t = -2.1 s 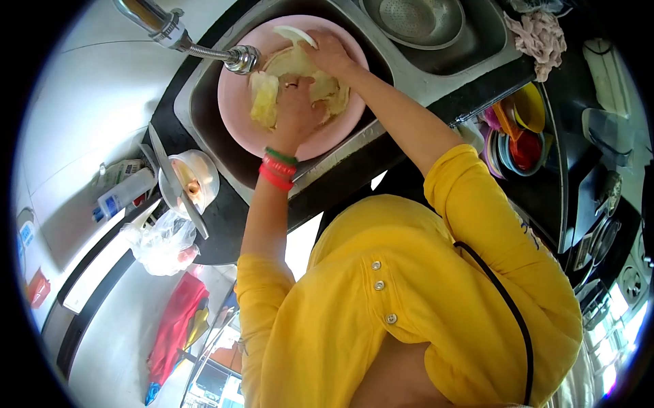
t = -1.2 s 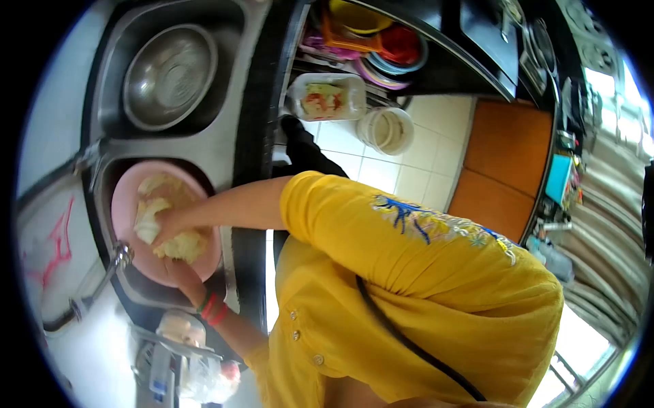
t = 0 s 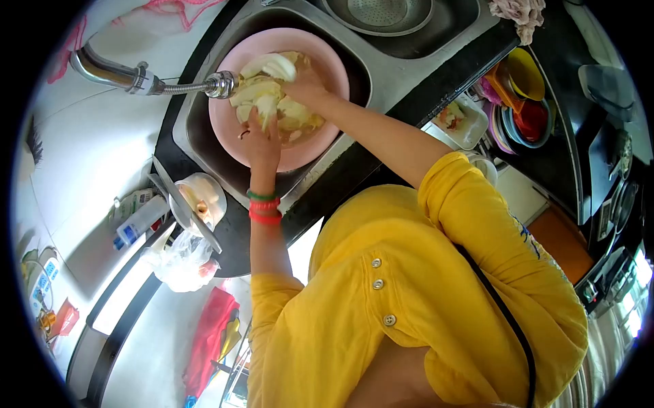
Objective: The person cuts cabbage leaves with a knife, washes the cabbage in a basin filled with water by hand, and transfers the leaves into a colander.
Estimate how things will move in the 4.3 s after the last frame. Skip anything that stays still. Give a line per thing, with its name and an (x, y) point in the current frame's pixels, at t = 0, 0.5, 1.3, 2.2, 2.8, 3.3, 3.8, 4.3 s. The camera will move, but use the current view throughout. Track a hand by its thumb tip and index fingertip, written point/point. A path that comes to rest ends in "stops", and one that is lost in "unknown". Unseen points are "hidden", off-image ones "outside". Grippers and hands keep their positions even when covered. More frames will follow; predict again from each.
bunch of pale cabbage leaves: (270, 94) (270, 81) (273, 98) (272, 96) (281, 91) (272, 92) (286, 64) (303, 66)
left hand: (274, 119)/(257, 108) (272, 101)/(269, 95) (252, 111)/(251, 101) (276, 122)/(272, 111) (281, 115)/(265, 106) (320, 113)/(294, 101) (284, 115)/(282, 109) (296, 103)/(296, 100)
right hand: (277, 90)/(284, 74) (269, 93)/(270, 79) (268, 105)/(274, 91) (282, 92)/(275, 78) (291, 98)/(291, 79) (278, 92)/(267, 74) (271, 56)/(270, 38) (291, 54)/(293, 27)

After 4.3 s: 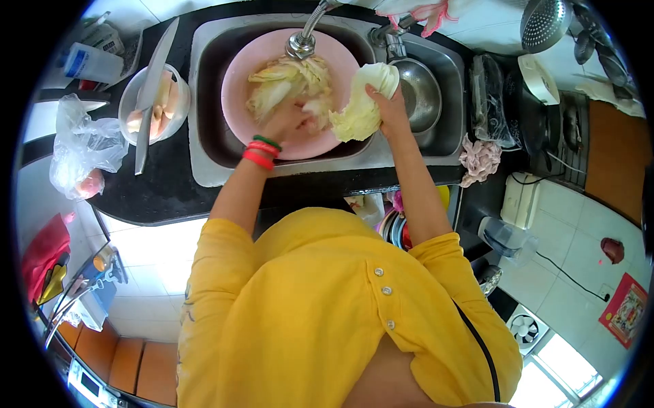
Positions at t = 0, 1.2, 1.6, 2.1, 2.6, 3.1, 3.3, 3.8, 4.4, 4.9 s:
bunch of pale cabbage leaves: (364, 102) (290, 108) (319, 90) (340, 86) (403, 102) (411, 101) stops
bunch of pale cabbage leaves: hidden hidden (277, 85) (277, 85) (277, 85) (294, 96) (300, 104) (297, 103) (349, 77) (416, 95)
small bunch of yellow cabbage leaves: hidden hidden hidden hidden hidden hidden hidden hidden (292, 125) (310, 127)
left hand: (311, 111)/(308, 108) (271, 100)/(281, 99) (266, 92)/(276, 92) (287, 106)/(286, 111) (282, 79)/(294, 58) (293, 109)/(269, 93) (308, 117)/(288, 97) (289, 92)/(293, 85) (294, 89)/(292, 85) (302, 141)/(309, 120)
right hand: (364, 87)/(378, 74) (287, 115)/(280, 94) (314, 89)/(327, 59) (351, 94)/(366, 66) (408, 93)/(430, 90) (289, 95)/(323, 82) (284, 94)/(305, 75) (292, 86)/(313, 71) (344, 75)/(371, 53) (420, 84)/(444, 79)

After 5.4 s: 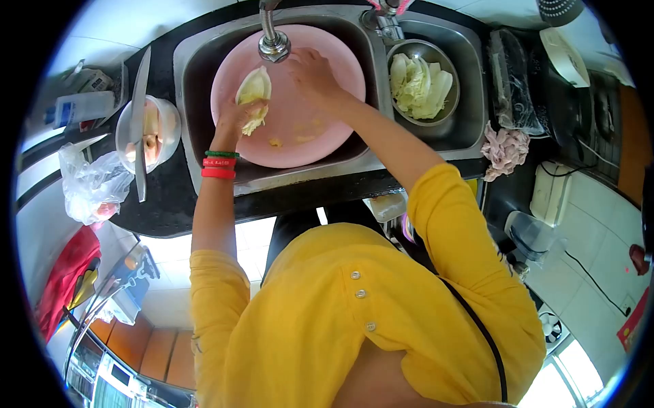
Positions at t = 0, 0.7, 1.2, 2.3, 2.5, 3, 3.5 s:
small bunch of yellow cabbage leaves: (252, 98) (243, 106) (412, 97) (411, 84) stops
left hand: (270, 106)/(264, 95) (251, 102)/(253, 98) (406, 130)/(426, 105) (266, 87)/(263, 88) (272, 111)/(272, 112) (281, 122)/(273, 110) (290, 107)/(288, 109)
right hand: (300, 75)/(292, 60) (261, 132)/(263, 129) (456, 84)/(458, 82) (281, 70)/(278, 65) (280, 95)/(280, 96) (295, 110)/(291, 114) (419, 83)/(426, 70)

